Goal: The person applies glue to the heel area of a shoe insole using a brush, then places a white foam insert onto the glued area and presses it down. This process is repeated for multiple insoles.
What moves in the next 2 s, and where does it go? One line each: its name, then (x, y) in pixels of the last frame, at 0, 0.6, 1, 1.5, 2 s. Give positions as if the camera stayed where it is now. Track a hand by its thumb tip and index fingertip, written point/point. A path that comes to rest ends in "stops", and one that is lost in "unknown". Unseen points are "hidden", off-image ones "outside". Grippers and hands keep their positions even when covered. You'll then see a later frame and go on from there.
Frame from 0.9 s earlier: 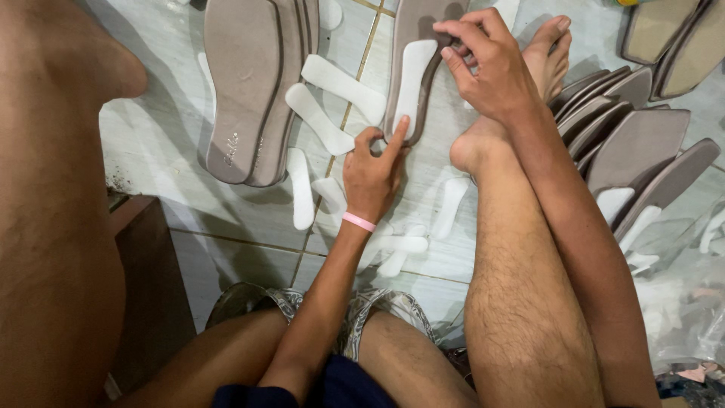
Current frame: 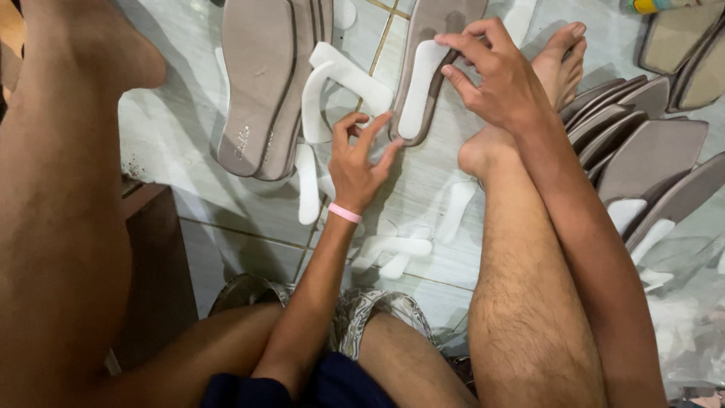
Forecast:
left hand: (398, 144)/(385, 116) (408, 148)/(394, 120) (408, 148)/(395, 118) (408, 147)/(395, 118) (408, 112)/(416, 81)
right hand: (445, 72)/(441, 43) (442, 82)/(439, 41) (442, 80)/(439, 43) (442, 77)/(438, 43) (460, 55)/(446, 34)

